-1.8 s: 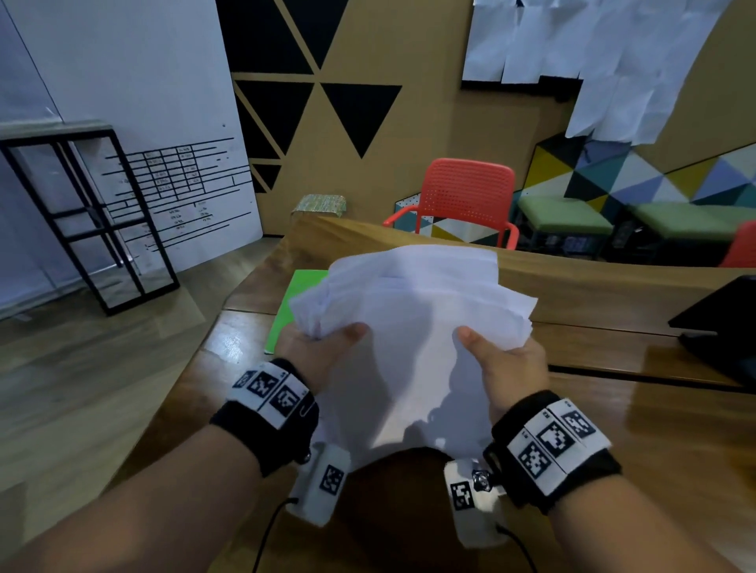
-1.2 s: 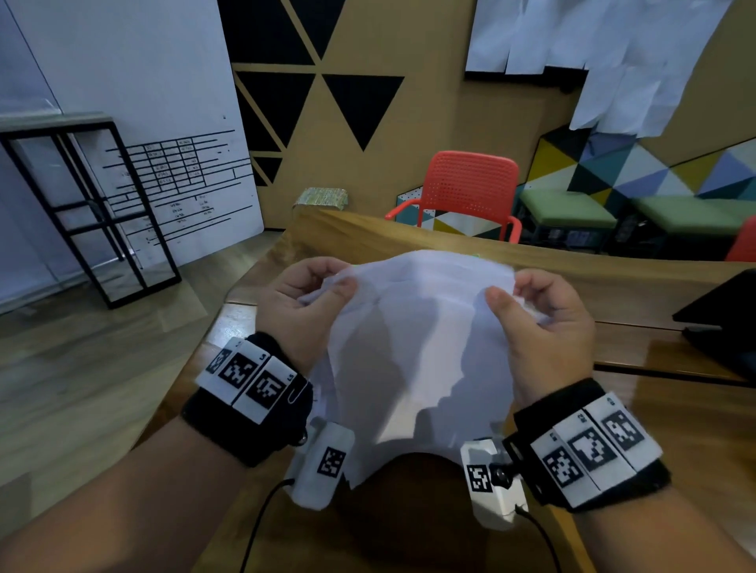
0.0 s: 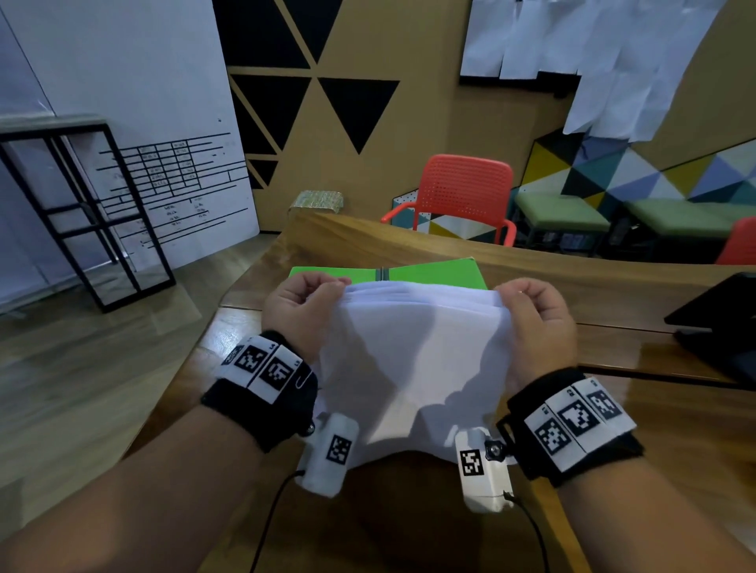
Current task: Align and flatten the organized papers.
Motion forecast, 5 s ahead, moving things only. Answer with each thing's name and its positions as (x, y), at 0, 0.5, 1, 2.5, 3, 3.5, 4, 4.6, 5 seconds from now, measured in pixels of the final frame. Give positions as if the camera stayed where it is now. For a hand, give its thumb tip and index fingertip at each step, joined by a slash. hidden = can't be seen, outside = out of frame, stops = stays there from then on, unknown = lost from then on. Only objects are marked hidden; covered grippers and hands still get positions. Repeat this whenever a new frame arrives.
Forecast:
stack of white papers: (413, 369) (409, 374) (409, 368) (420, 379) (423, 370) (417, 383) (440, 375) (419, 351) (414, 391)
left hand: (342, 281)/(343, 286) (360, 306)/(348, 298) (381, 336)/(362, 320) (369, 292)/(360, 300) (394, 319)/(385, 320) (381, 339)/(368, 324) (442, 334)/(410, 336) (339, 356)/(323, 345) (340, 342)/(330, 344)
right hand: (494, 282)/(501, 286) (484, 291)/(505, 301) (450, 334)/(471, 310) (496, 304)/(510, 325) (462, 333)/(477, 327) (468, 339)/(495, 327) (453, 329)/(468, 327) (494, 363)/(499, 343) (503, 350)/(504, 360)

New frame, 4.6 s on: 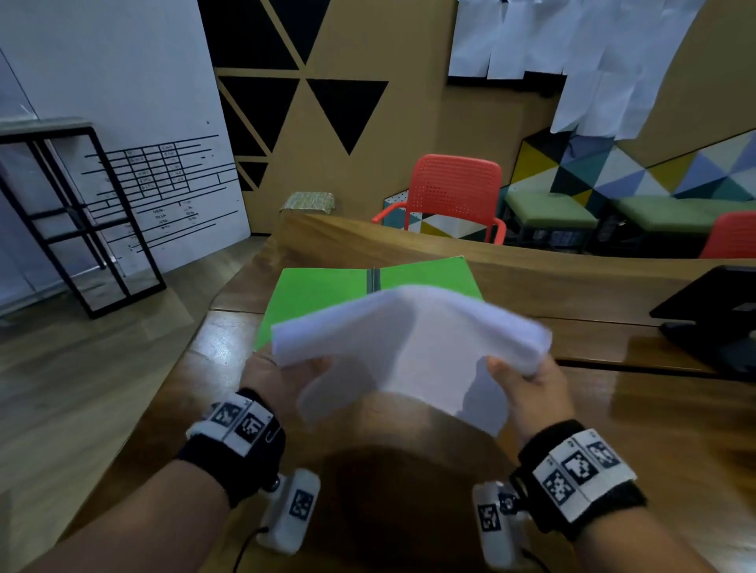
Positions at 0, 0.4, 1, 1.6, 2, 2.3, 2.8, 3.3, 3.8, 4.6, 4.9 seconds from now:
stack of white papers: (408, 348) (404, 388) (404, 393) (402, 385) (399, 388) (403, 388) (395, 397) (413, 373) (404, 374) (398, 369) (406, 366)
left hand: (329, 355)/(312, 345) (329, 341)/(319, 344) (311, 335)/(318, 336) (322, 332)/(318, 346) (323, 331)/(316, 329) (355, 366)/(329, 349) (330, 372)/(311, 364) (408, 341)/(390, 357) (362, 345)/(357, 351) (359, 304)/(353, 292) (361, 307)/(361, 288)
right hand: (482, 359)/(487, 339) (491, 346)/(492, 355) (502, 338)/(509, 338) (491, 343)/(484, 366) (503, 334)/(491, 353) (457, 370)/(473, 360) (455, 384)/(472, 368) (421, 335)/(445, 331) (446, 340)/(461, 330) (431, 320)/(454, 316) (450, 322)/(466, 320)

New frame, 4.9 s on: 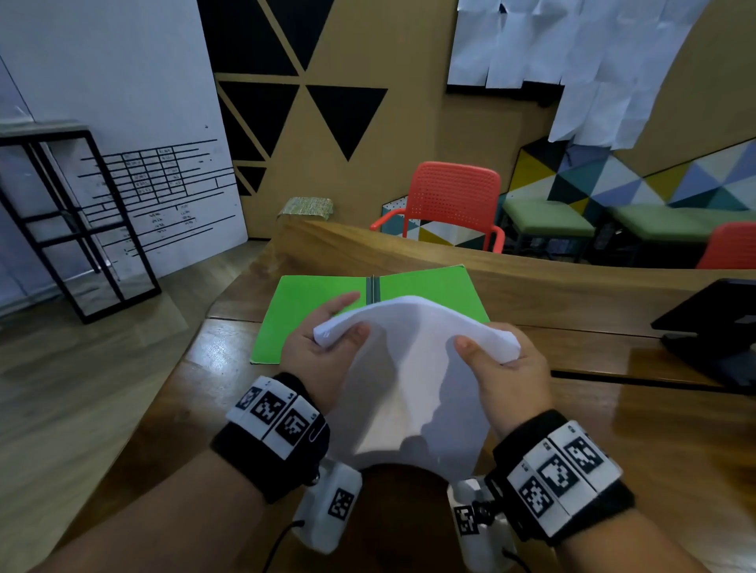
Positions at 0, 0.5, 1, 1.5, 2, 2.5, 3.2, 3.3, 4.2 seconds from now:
stack of white papers: (411, 384) (414, 382) (412, 387) (419, 381) (409, 352) (400, 401) (404, 386) (403, 392) (410, 337)
left hand: (364, 321)/(364, 302) (343, 305)/(359, 305) (372, 350)/(366, 359) (406, 353)/(384, 371) (323, 341)/(316, 349) (313, 358)/(317, 367) (346, 365)/(331, 366) (341, 372)/(324, 369) (361, 326)/(358, 336)
right hand: (456, 338)/(472, 337) (477, 318)/(483, 333) (452, 352)/(467, 341) (433, 309)/(416, 302) (506, 350)/(508, 346) (490, 358)/(497, 373) (469, 364)/(481, 366) (467, 381)/(482, 374) (474, 339)/(485, 322)

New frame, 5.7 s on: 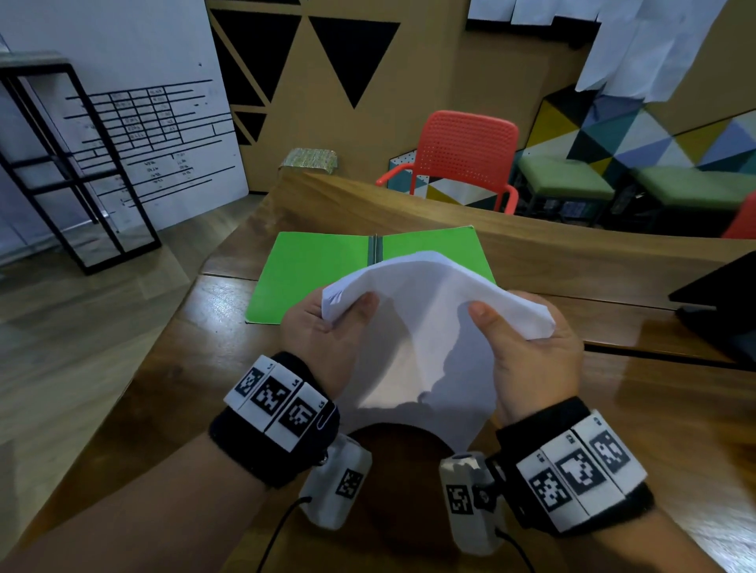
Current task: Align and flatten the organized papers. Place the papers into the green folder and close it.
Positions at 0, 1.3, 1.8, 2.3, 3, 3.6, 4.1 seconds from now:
stack of white papers: (419, 343) (432, 263) (426, 270) (435, 262) (435, 416) (424, 437) (431, 447)
green folder: (371, 256) (368, 274) (369, 279) (374, 271) (360, 409) (346, 434) (360, 434)
left hand: (371, 293)/(371, 298) (328, 294)/(276, 285) (327, 303)/(267, 280) (298, 252)/(289, 244) (346, 330)/(350, 314) (343, 363)/(359, 331) (406, 384)/(398, 341)
right hand: (469, 310)/(494, 308) (454, 296)/(460, 289) (452, 294)/(457, 287) (466, 283)/(473, 281) (489, 458)/(486, 440) (472, 480)/(477, 456) (471, 436)/(508, 423)

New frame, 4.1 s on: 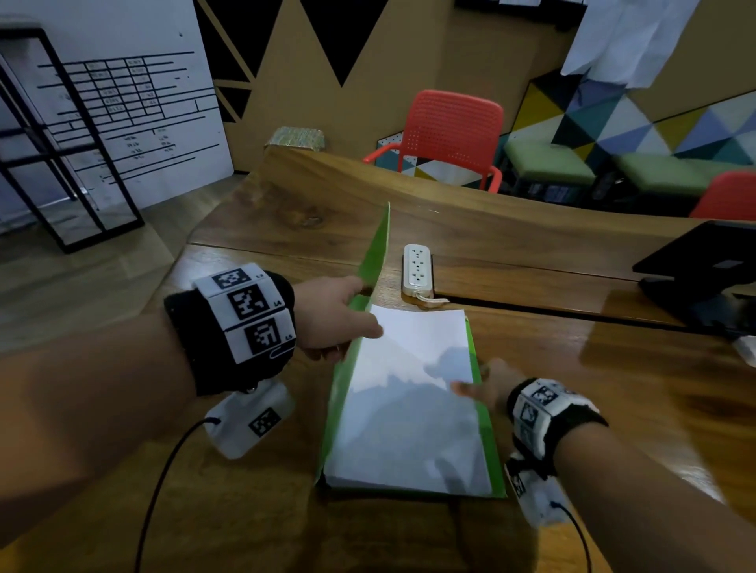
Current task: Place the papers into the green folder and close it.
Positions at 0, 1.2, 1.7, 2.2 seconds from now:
green folder: (343, 378) (405, 398) (329, 342) (337, 276)
left hand: (383, 325)/(378, 292) (337, 422)/(331, 408) (257, 370)/(257, 353) (276, 291)/(279, 281)
right hand: (445, 383)/(480, 375) (491, 441)/(487, 431) (401, 365)/(399, 361) (398, 298)/(400, 301)

